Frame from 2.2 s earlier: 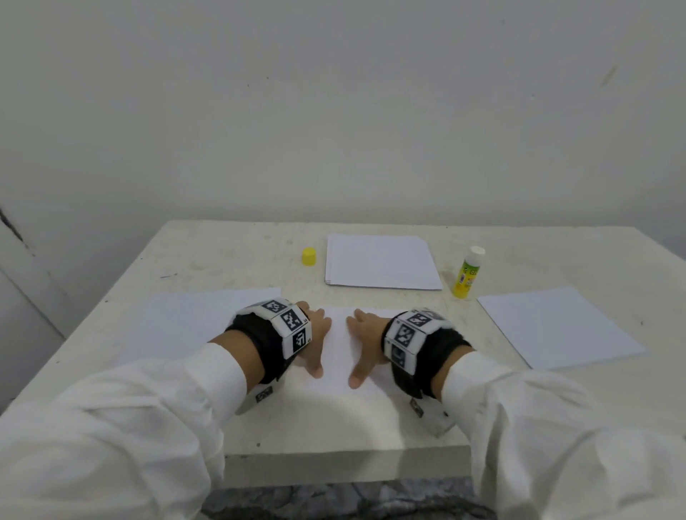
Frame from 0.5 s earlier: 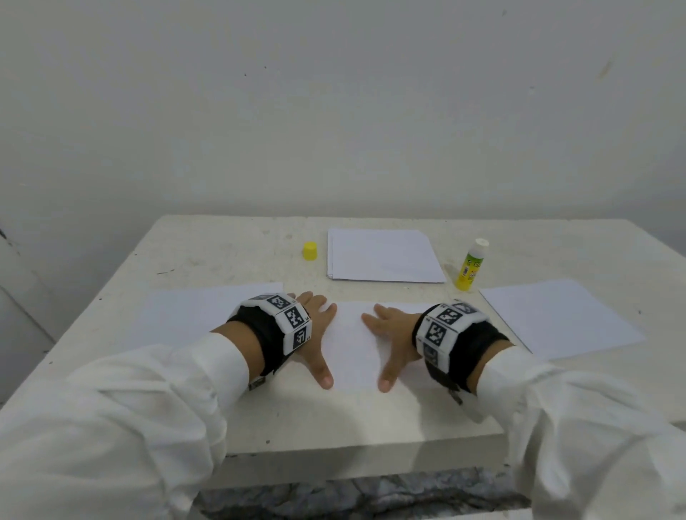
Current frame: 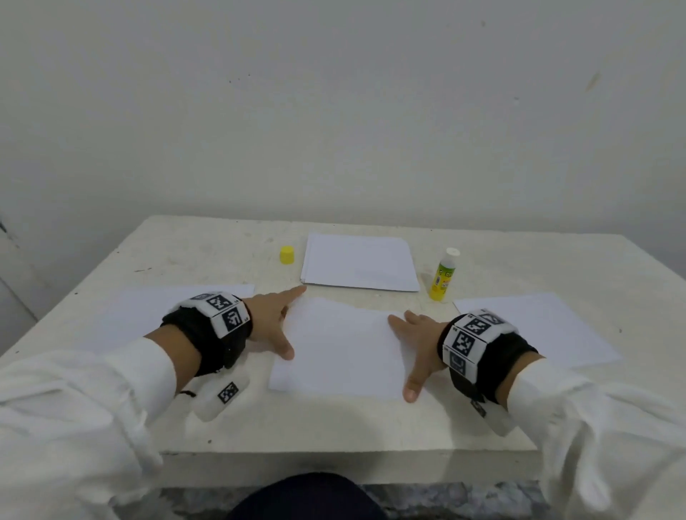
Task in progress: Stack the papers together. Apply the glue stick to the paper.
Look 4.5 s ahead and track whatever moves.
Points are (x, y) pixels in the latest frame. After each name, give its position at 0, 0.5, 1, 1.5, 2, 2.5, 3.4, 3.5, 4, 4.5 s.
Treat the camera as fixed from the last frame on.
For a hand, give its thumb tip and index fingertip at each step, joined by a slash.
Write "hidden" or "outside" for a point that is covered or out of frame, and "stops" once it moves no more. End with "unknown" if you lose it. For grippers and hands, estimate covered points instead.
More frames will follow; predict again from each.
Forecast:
white paper sheet: (345, 350) (356, 297) (357, 257) stops
white paper sheet: (541, 328) (541, 328) (541, 328) (541, 328) (509, 336) (513, 335) (525, 330) (526, 330) (548, 323) (526, 333)
left hand: (294, 354)/(301, 284) (287, 306)/(305, 288) (318, 268)/(316, 251) (382, 294)/(370, 288) (506, 347)/(468, 323) (509, 340)/(479, 284) (510, 332)/(498, 294) (502, 337)/(504, 314) (500, 344)/(498, 331) (446, 357)/(449, 330)
right hand: (405, 396)/(391, 312) (391, 321)/(391, 302) (395, 262)/(399, 258) (418, 306)/(421, 300) (536, 351)/(559, 344) (534, 353)/(557, 348) (535, 348)/(562, 352) (547, 345)/(557, 342) (553, 390)/(524, 357) (576, 369)/(567, 356)

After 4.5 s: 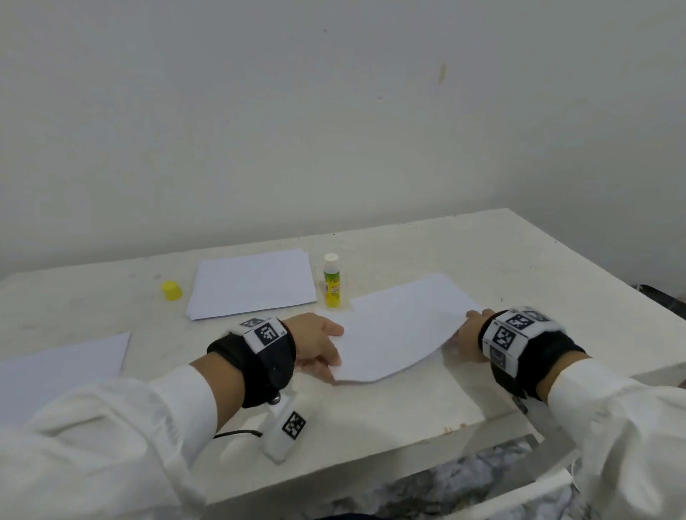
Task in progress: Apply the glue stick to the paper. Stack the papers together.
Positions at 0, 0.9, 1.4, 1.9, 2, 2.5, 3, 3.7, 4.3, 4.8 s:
yellow glue stick: (332, 281) (284, 271) (180, 324) (286, 309) (293, 308) (161, 350) (227, 381) (297, 302) (322, 351) (331, 276)
white paper sheet: (397, 327) (290, 374) stops
left hand: (333, 367)/(341, 336) (196, 405)/(205, 361) (187, 422)/(198, 368) (187, 426)/(198, 362) (187, 426)/(198, 358) (173, 439)/(192, 363) (179, 437)/(192, 344) (248, 391)/(257, 336) (285, 380)/(291, 330) (283, 389)/(286, 355)
right hand: (459, 347)/(455, 335) (284, 283)/(293, 278) (167, 323)/(190, 313) (275, 309)/(295, 303) (287, 309)/(301, 305) (151, 356)/(176, 351) (223, 390)/(244, 381) (294, 306)/(305, 306) (320, 361)/(322, 354) (329, 289)/(334, 271)

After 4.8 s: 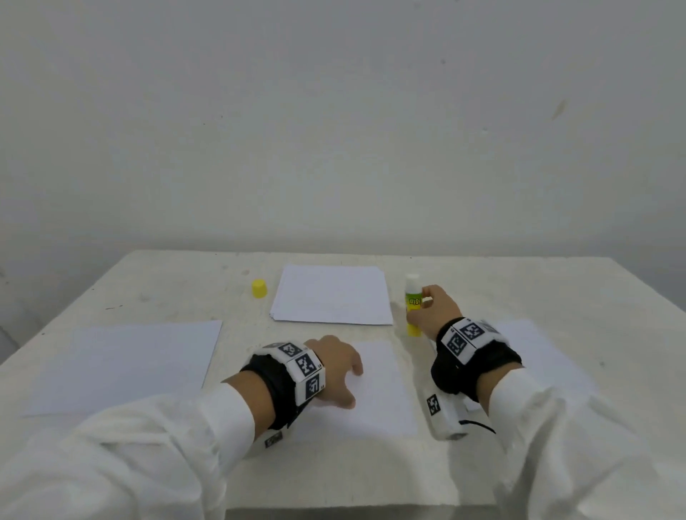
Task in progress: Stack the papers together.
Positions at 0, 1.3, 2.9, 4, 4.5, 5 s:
yellow glue stick: (414, 303) (414, 319) stops
white paper sheet: (131, 365) (132, 366) (101, 370) (68, 381) (164, 366) (310, 405)
left hand: (357, 409)/(359, 374) (83, 401)/(85, 369) (66, 392)/(60, 354) (53, 390)/(46, 397) (125, 389)/(129, 351) (261, 423)/(267, 406)
right hand: (410, 315)/(416, 298) (149, 399)/(212, 344) (169, 381)/(198, 367) (153, 381)/(172, 365) (253, 370)/(271, 359) (380, 407)/(394, 397)

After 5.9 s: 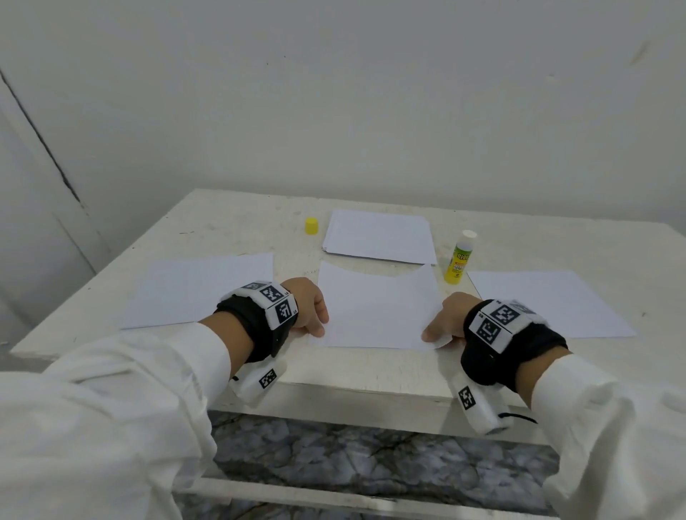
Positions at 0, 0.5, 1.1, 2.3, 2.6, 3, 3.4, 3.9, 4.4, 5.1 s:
white paper sheet: (379, 308) (385, 308) (376, 308) (412, 292) (412, 292) (412, 292) (412, 292) (375, 294) (378, 217) (378, 236)
left hand: (323, 333)/(324, 321) (322, 333)/(323, 324) (323, 333)/(328, 292) (417, 358)/(420, 282) (347, 344)/(342, 270) (325, 346)/(329, 276) (328, 343)/(326, 273) (316, 305)/(337, 282) (338, 230)/(338, 216) (413, 269)/(397, 270)
right hand: (423, 338)/(437, 334) (439, 337)/(452, 330) (425, 336)/(435, 304) (417, 349)/(415, 285) (421, 348)/(421, 284) (342, 353)/(329, 286) (442, 348)/(424, 277) (430, 344)/(417, 290) (412, 238)/(413, 231) (456, 290)/(449, 288)

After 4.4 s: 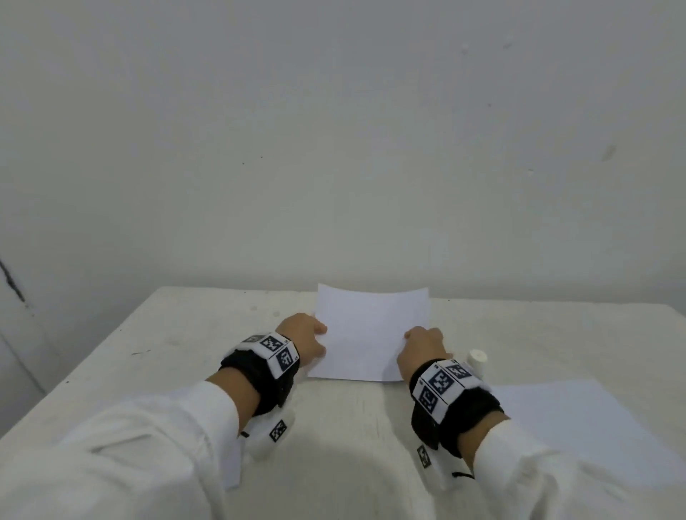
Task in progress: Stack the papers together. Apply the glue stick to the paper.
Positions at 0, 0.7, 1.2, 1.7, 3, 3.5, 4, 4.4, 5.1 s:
white paper sheet: (584, 429) (584, 429) (569, 434) (567, 435) (592, 443) (591, 441) (612, 453) (617, 442) (620, 455)
left hand: (323, 344)/(323, 323) (416, 398)/(395, 396) (556, 434)/(514, 410) (546, 434)/(505, 373) (548, 461)/(522, 430) (554, 462)/(519, 420) (551, 461)/(526, 354) (558, 388)/(535, 365) (555, 465)/(536, 428)
right hand: (410, 352)/(409, 339) (472, 427)/(461, 419) (574, 468)/(605, 454) (567, 466)/(595, 456) (576, 428)/(592, 385) (590, 410)/(591, 382) (648, 436)/(660, 430) (634, 414)/(630, 410) (625, 413)/(650, 377)

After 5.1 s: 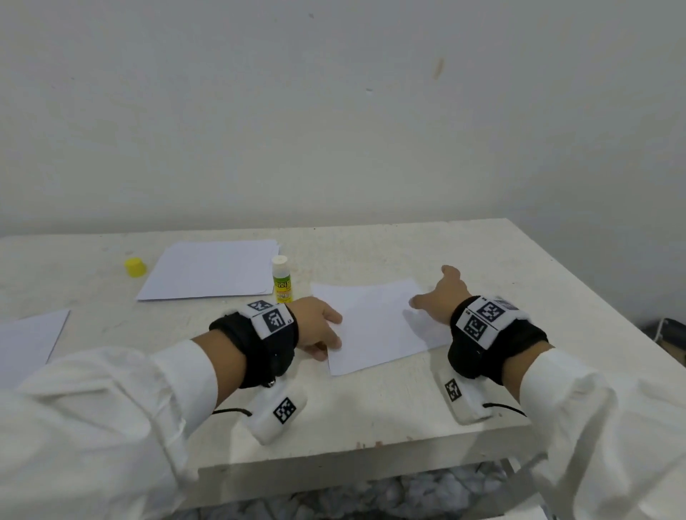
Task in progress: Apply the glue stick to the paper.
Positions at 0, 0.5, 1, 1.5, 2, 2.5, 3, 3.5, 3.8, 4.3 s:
yellow glue stick: (282, 281) (282, 281) (282, 281) (281, 283) (175, 267) (112, 302) (213, 284) (52, 336) (58, 369) (204, 338)
white paper sheet: (377, 325) (386, 320) (368, 333) (229, 359) (216, 360) stops
left hand: (339, 344)/(341, 320) (331, 346)/(339, 332) (291, 367)/(313, 340) (130, 381)/(159, 349) (117, 397)/(147, 353) (118, 393)/(148, 351) (114, 399)/(143, 340) (95, 416)/(134, 339) (100, 418)/(145, 339) (101, 415)/(163, 328)
right hand: (411, 298)/(442, 269) (365, 398)/(363, 371) (436, 345)/(445, 337) (275, 298)/(296, 300) (182, 271)/(199, 260) (124, 299)/(145, 291) (225, 291)/(237, 287) (76, 337)/(93, 336) (94, 372)/(109, 368) (226, 336)/(238, 336)

